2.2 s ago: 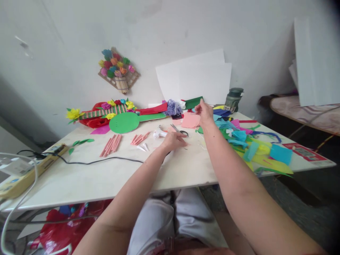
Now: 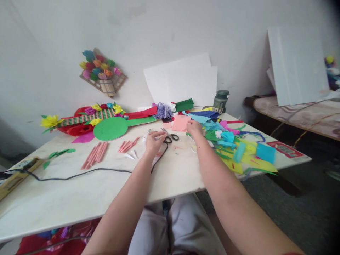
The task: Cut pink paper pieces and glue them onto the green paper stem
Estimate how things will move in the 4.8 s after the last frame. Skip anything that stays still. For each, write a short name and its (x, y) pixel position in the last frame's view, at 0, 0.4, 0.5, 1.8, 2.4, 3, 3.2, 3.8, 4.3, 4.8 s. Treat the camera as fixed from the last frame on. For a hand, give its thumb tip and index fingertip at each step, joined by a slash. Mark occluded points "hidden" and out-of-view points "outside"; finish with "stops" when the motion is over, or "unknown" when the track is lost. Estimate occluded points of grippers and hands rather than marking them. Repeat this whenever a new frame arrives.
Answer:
large pink paper sheet: (181, 123) (181, 123) (181, 124) (152, 133) (152, 131) (153, 129) (153, 130) (160, 130) (157, 128) (155, 127)
left hand: (165, 135)/(165, 133) (165, 135)/(165, 134) (165, 135)/(165, 134) (155, 132)/(155, 131) (150, 130)/(152, 127) (149, 130)/(150, 126) (150, 129)/(151, 126) (150, 131)/(149, 130) (150, 126)/(149, 123) (146, 123)/(145, 120)
right hand: (188, 126)/(187, 122) (181, 126)/(182, 127) (182, 126)/(182, 127) (158, 133)/(157, 132) (171, 144)/(166, 138) (167, 128)/(167, 137) (165, 128)/(168, 135) (176, 125)/(174, 125) (168, 140)/(172, 136) (177, 140)/(174, 135)

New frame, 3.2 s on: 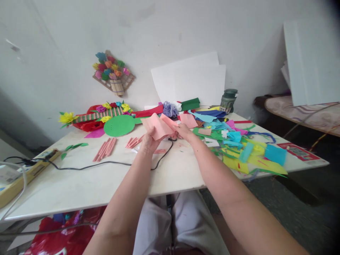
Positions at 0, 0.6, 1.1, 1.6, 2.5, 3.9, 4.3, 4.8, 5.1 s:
black-handled scissors: (174, 134) (174, 134) (174, 135) (180, 136) (173, 135) (163, 137) stops
large pink paper sheet: (159, 127) (165, 127) (162, 126) (160, 125) (151, 129) (147, 129) stops
left hand: (156, 127)/(157, 123) (156, 129)/(155, 127) (156, 124)/(155, 120) (152, 121)/(151, 118) (144, 129)/(143, 122) stops
right hand: (170, 126)/(174, 133) (182, 124)/(179, 124) (173, 138)/(177, 134) (182, 138)/(180, 134) (175, 135)/(174, 140) (163, 135)/(163, 140) stops

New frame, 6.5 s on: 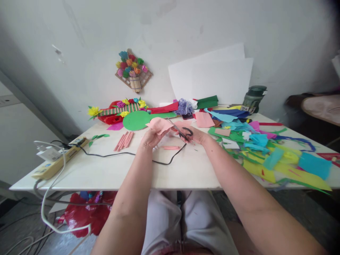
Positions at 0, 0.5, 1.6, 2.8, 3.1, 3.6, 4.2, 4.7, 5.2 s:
left hand: (161, 129)/(162, 121) (160, 129)/(161, 121) (161, 129)/(162, 124) (160, 127)/(161, 122) (160, 127)/(161, 122) (159, 127)/(159, 122) (156, 126)/(156, 122) stops

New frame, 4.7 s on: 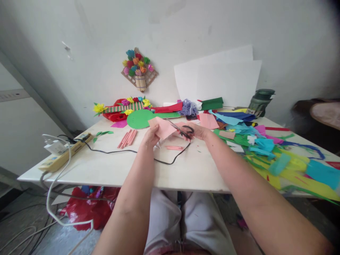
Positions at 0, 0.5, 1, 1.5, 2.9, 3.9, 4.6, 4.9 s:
right hand: (179, 128)/(179, 134) (179, 130)/(176, 136) (179, 129)/(177, 135) (178, 130)/(176, 125) (177, 129)/(178, 136) stops

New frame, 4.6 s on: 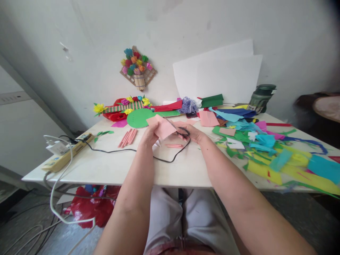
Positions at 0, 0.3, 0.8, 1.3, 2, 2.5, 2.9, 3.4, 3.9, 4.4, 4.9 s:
large pink paper sheet: (164, 127) (164, 127) (165, 129) (166, 132) (167, 133) (167, 134) (169, 135) (169, 135) (168, 134) (171, 133) (172, 134)
left hand: (159, 123)/(160, 120) (159, 122)/(160, 119) (150, 120)/(155, 121) (159, 124)/(156, 127) (159, 124)/(158, 126) (159, 124)/(157, 127) (160, 125)/(159, 128) (160, 124)/(159, 127) (160, 124)/(158, 127) (160, 125)/(158, 127) (162, 124)/(161, 127)
right hand: (174, 129)/(176, 135) (175, 131)/(175, 134) (176, 132)/(177, 135) (175, 133)/(180, 137) (175, 133)/(181, 137) (175, 132)/(180, 137) (174, 131)/(179, 137) (173, 131)/(180, 135) (173, 132)/(178, 135) (174, 132)/(175, 134) (172, 130)/(170, 131)

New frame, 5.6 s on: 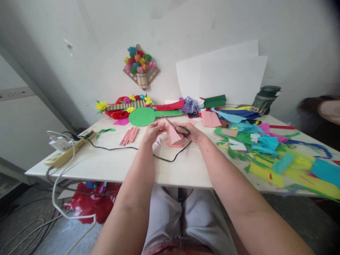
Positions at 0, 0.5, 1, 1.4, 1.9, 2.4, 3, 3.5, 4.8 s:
black-handled scissors: (176, 128) (176, 127) (175, 127) (177, 126) (192, 116) (187, 118) (188, 121) (216, 111) (202, 129)
large pink paper sheet: (174, 134) (173, 133) (173, 134) (175, 134) (179, 130) (180, 128) (182, 125) (206, 115) (208, 118)
left hand: (164, 124)/(162, 127) (163, 124)/(162, 126) (166, 124)/(164, 127) (166, 124)/(164, 127) (165, 123)/(163, 126) (166, 122)/(165, 125) (158, 119)/(157, 121) (160, 119)/(158, 121) (158, 119)/(155, 120)
right hand: (174, 128)/(179, 134) (174, 129)/(179, 134) (173, 129)/(173, 132) (175, 126)/(173, 130) (185, 121)/(187, 115) (186, 125)/(186, 120) (191, 128)/(192, 123) (212, 119)/(217, 115) (183, 123)/(182, 125)

